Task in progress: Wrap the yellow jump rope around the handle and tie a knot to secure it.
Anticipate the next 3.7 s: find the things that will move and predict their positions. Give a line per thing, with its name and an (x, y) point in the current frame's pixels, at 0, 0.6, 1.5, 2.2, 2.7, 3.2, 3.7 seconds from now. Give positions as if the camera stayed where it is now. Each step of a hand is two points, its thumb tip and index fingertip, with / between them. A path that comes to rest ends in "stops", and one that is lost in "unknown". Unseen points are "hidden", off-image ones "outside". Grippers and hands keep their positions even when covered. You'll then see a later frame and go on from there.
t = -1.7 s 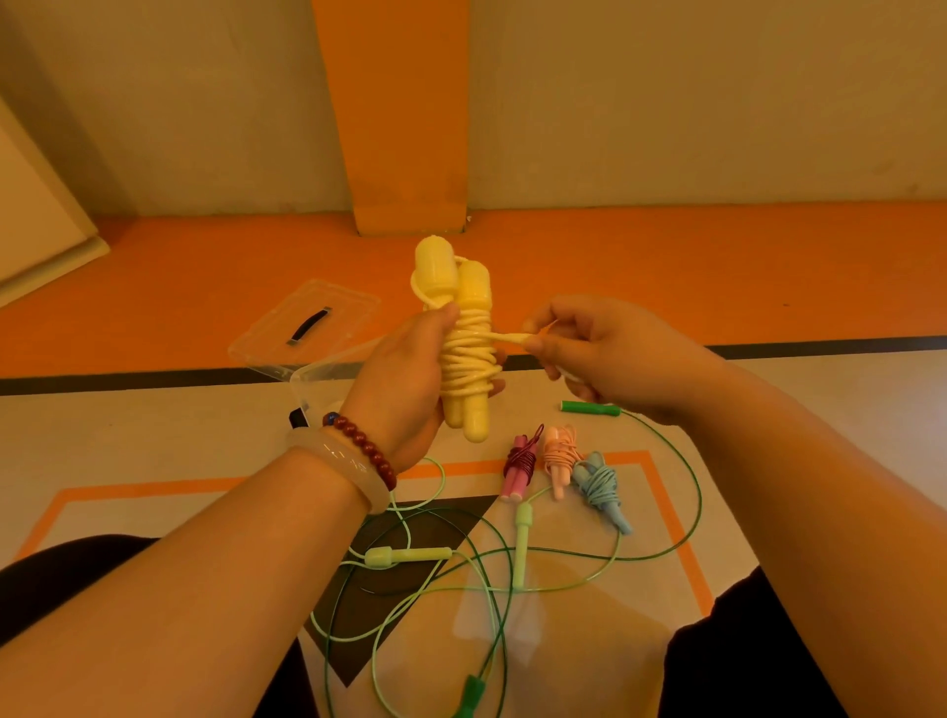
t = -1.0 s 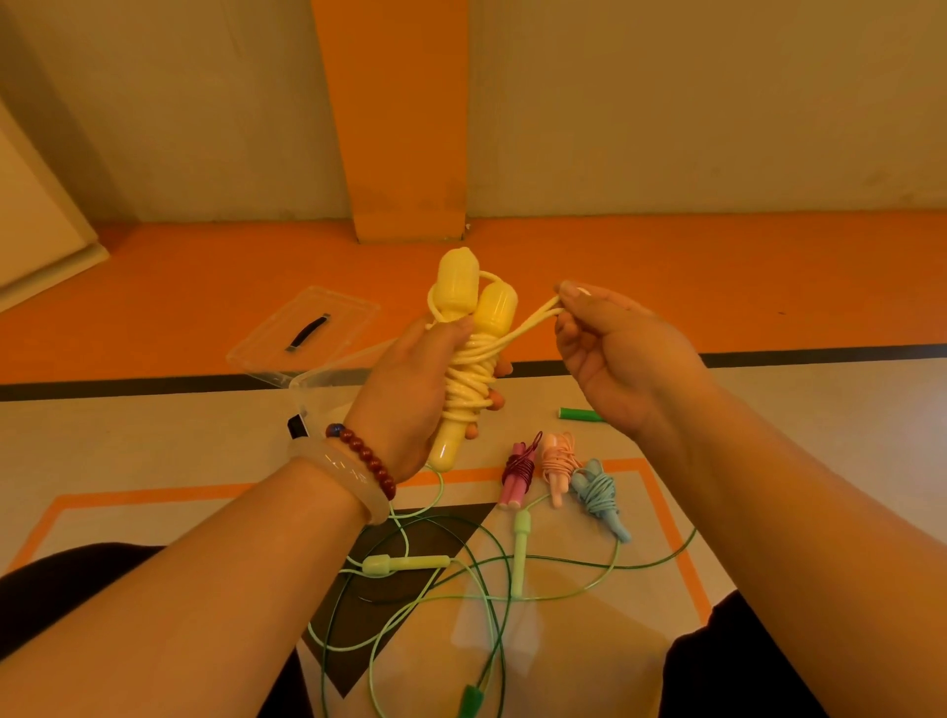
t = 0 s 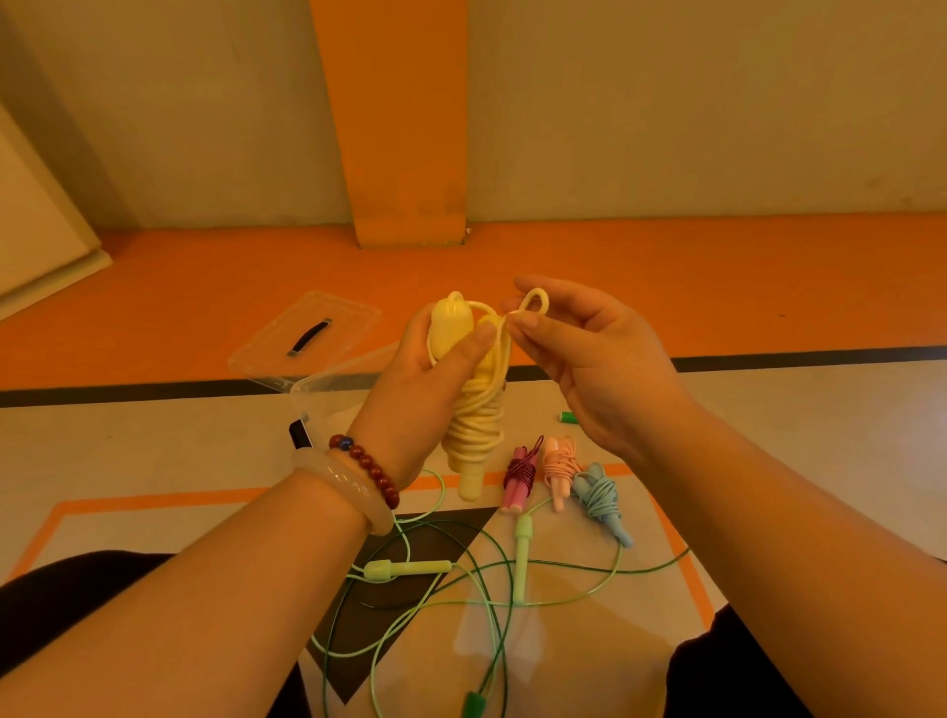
yellow jump rope: (476, 388) (481, 384) (492, 363) (498, 363) (513, 374) (495, 413) (512, 433)
left hand: (509, 320)/(490, 297) (504, 341)/(502, 306) (516, 359)/(517, 324) (516, 362)/(504, 318) (531, 378)/(531, 337) (527, 362)/(535, 328) (545, 364)/(542, 346)
right hand: (520, 317)/(517, 279) (519, 315)/(512, 297) (502, 341)/(529, 328) (507, 329)/(499, 336) (520, 323)/(496, 339) (574, 288)/(561, 317) (581, 296)/(582, 304)

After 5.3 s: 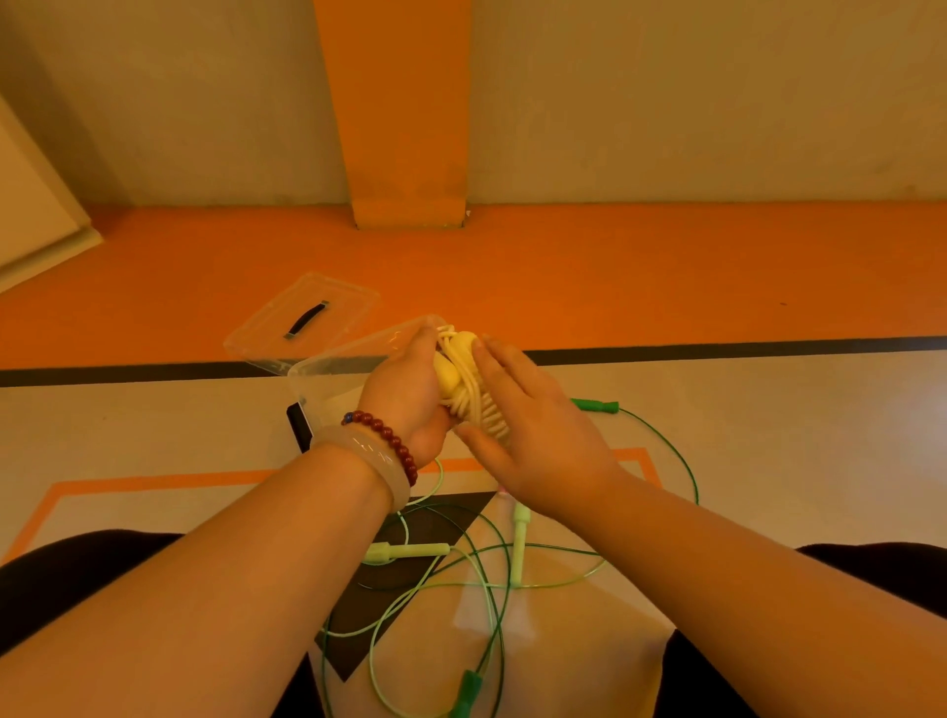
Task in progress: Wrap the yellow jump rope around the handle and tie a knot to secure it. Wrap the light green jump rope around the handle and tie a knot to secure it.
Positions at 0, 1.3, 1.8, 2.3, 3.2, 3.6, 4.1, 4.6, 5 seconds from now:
yellow jump rope: (466, 382) (534, 470) (533, 499) stops
light green jump rope: (442, 565) (442, 565) (461, 554) (465, 543) (382, 478) (409, 508) (396, 438) (421, 422) (433, 439)
left hand: (438, 324)/(465, 341) (460, 471)/(451, 452) (446, 485)/(436, 466) (445, 488)/(442, 462) (394, 423)/(400, 448) (465, 418)/(475, 441) (395, 408)/(387, 439) (415, 437)/(402, 460) (435, 395)/(443, 418)
right hand: (455, 421)/(475, 329) (539, 498)/(545, 463) (506, 538)/(514, 510) (521, 538)/(516, 519) (531, 392)/(544, 336) (460, 448)/(454, 392) (541, 378)/(543, 394) (545, 337)/(535, 359) (494, 415)/(510, 355)

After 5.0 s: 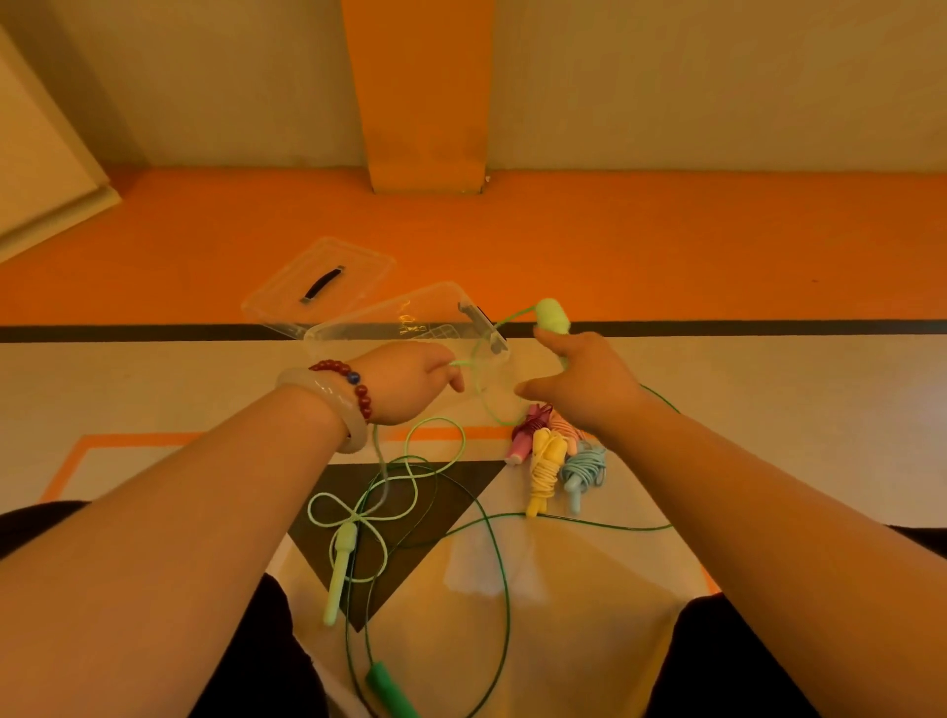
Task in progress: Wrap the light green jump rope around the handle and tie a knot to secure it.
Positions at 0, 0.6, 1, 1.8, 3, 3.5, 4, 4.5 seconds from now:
light green jump rope: (451, 400) (441, 394) (451, 361) (449, 373) (493, 398) (450, 401) (509, 365) (486, 356)
dark green jump rope: (485, 533) (485, 533) (485, 533) (485, 533) (485, 533) (485, 533) (472, 505) (467, 488)
left hand: (454, 357)/(461, 382) (441, 362)/(439, 391) (425, 392)/(411, 412) (416, 383)/(408, 413) (453, 280)/(467, 311) (442, 258)/(462, 278) (518, 374)/(529, 393) (460, 306)/(483, 319)
right hand: (513, 379)/(531, 319) (519, 381)/(539, 334) (552, 302)/(545, 331) (570, 325)/(573, 336) (495, 337)/(531, 275) (447, 401)/(450, 394) (510, 286)/(520, 295) (470, 369)/(505, 345)

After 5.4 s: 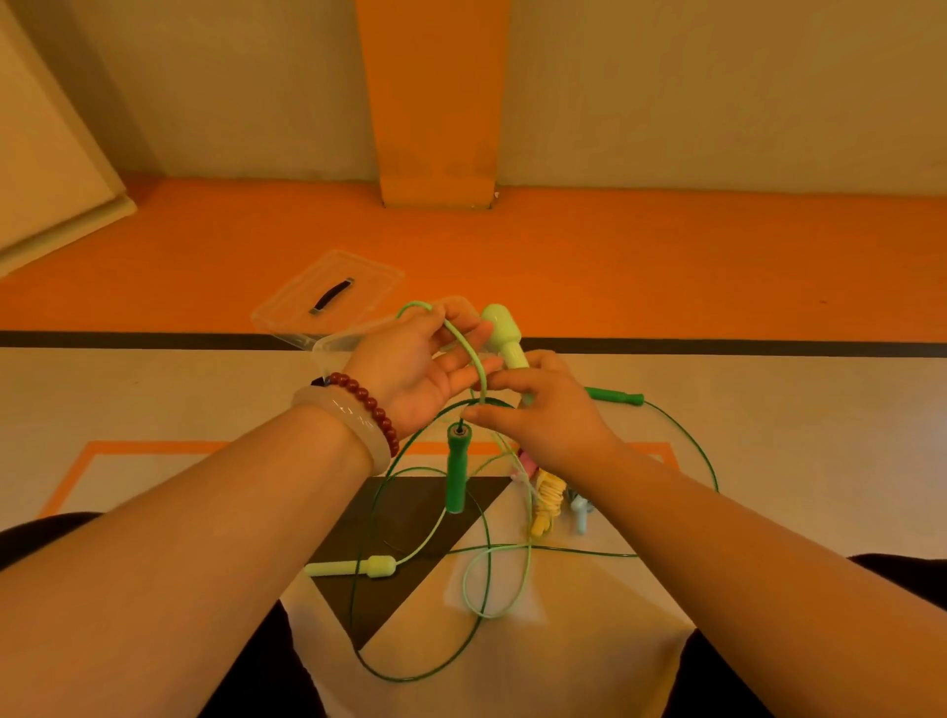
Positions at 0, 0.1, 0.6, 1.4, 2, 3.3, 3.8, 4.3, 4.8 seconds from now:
light green jump rope: (485, 392) (494, 392) (517, 406) (518, 410) (521, 442) (522, 434) (542, 429) (520, 438) (499, 415)
dark green jump rope: (466, 496) (465, 489) (458, 466) (469, 477) (459, 486) (478, 546) (486, 558) stops
left hand: (448, 307)/(469, 314) (452, 298)/(472, 306) (481, 380)/(490, 403) (523, 385)/(523, 351) (488, 346)/(496, 355) (485, 422)/(481, 374) (545, 463)/(544, 398) (493, 357)/(493, 377) (473, 384)/(465, 403)
right hand: (462, 408)/(469, 384) (473, 389)/(474, 389) (532, 343)/(528, 359) (520, 344)/(513, 360) (517, 347)/(546, 319) (574, 307)/(540, 316) (578, 286)/(551, 277) (545, 359)/(555, 339) (561, 270)/(535, 303)

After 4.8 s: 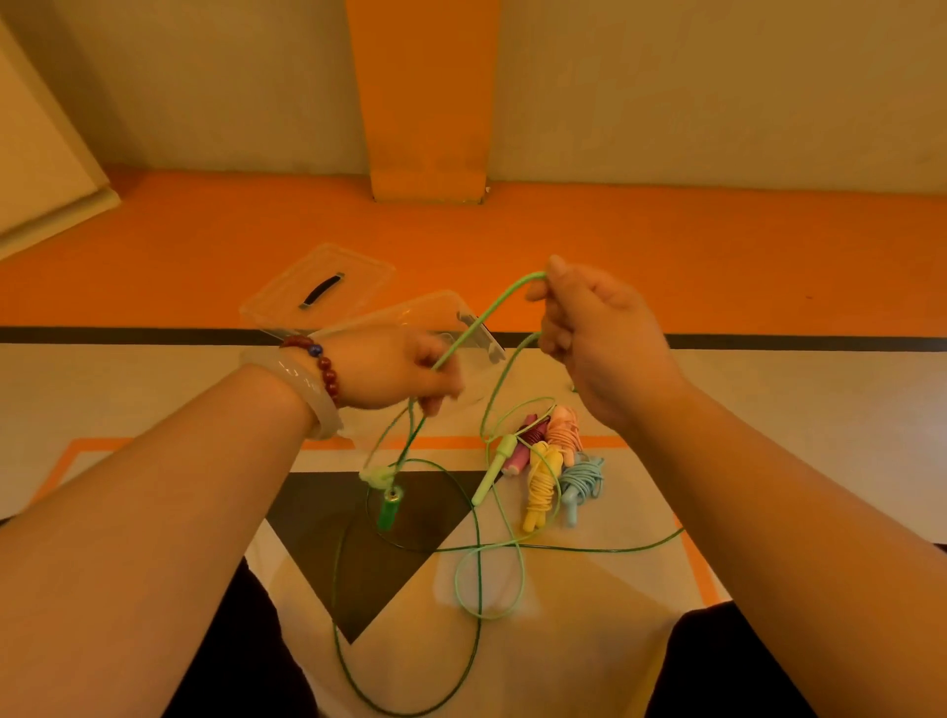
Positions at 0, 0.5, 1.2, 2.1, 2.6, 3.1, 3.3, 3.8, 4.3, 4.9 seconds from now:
light green jump rope: (488, 407) (485, 421) (470, 423) (494, 426) (505, 442) (483, 440) (467, 388) (485, 406) (459, 373) (491, 433)
left hand: (462, 377)/(455, 395) (469, 309)/(460, 351) (453, 263)/(460, 309) (544, 375)/(533, 370) (517, 361)/(515, 381) (484, 340)/(500, 363) (383, 261)/(402, 262) (534, 295)/(560, 331) (442, 254)/(462, 274) (549, 354)/(548, 344)
right hand: (550, 262)/(524, 296) (510, 328)/(510, 296) (457, 394)/(458, 377) (568, 277)/(519, 266) (554, 293)/(502, 273) (514, 361)/(479, 333) (510, 404)/(499, 420) (505, 260)/(486, 300) (488, 384)/(460, 408) (498, 269)/(477, 274)

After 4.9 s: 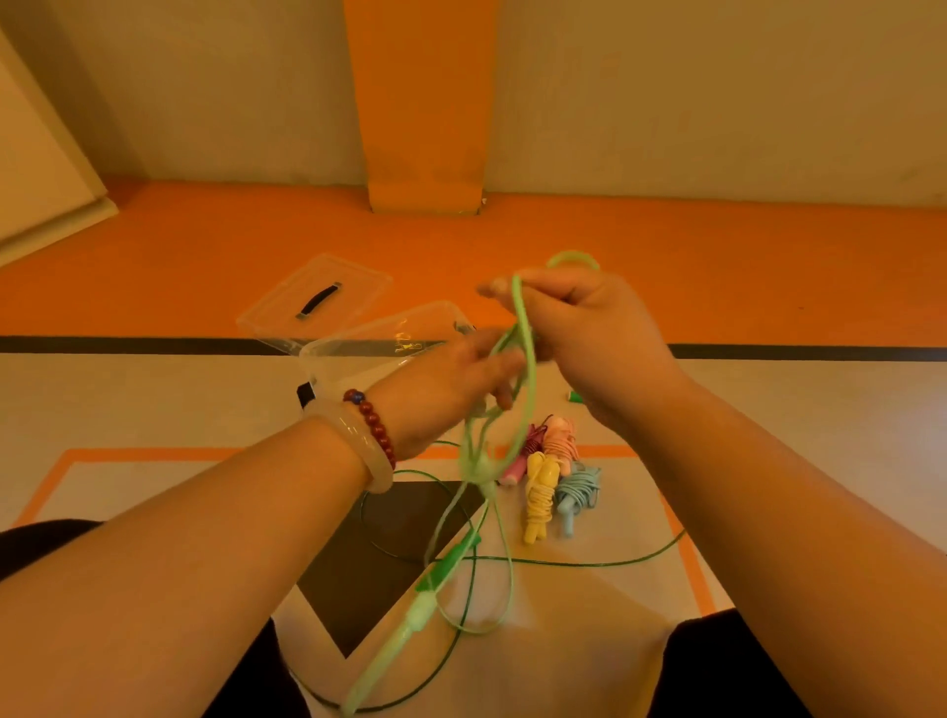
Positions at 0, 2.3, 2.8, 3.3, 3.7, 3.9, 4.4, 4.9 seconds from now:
light green jump rope: (488, 444) (457, 409) (454, 510) (453, 522) (455, 532) (458, 538) (458, 534) (452, 519)
right hand: (495, 283)/(475, 288) (460, 444)/(481, 452) (480, 515)/(482, 519) (446, 589)/(444, 583) (448, 627)/(440, 616) (457, 630)/(447, 616) (449, 595)/(437, 574) (453, 544)/(447, 522)

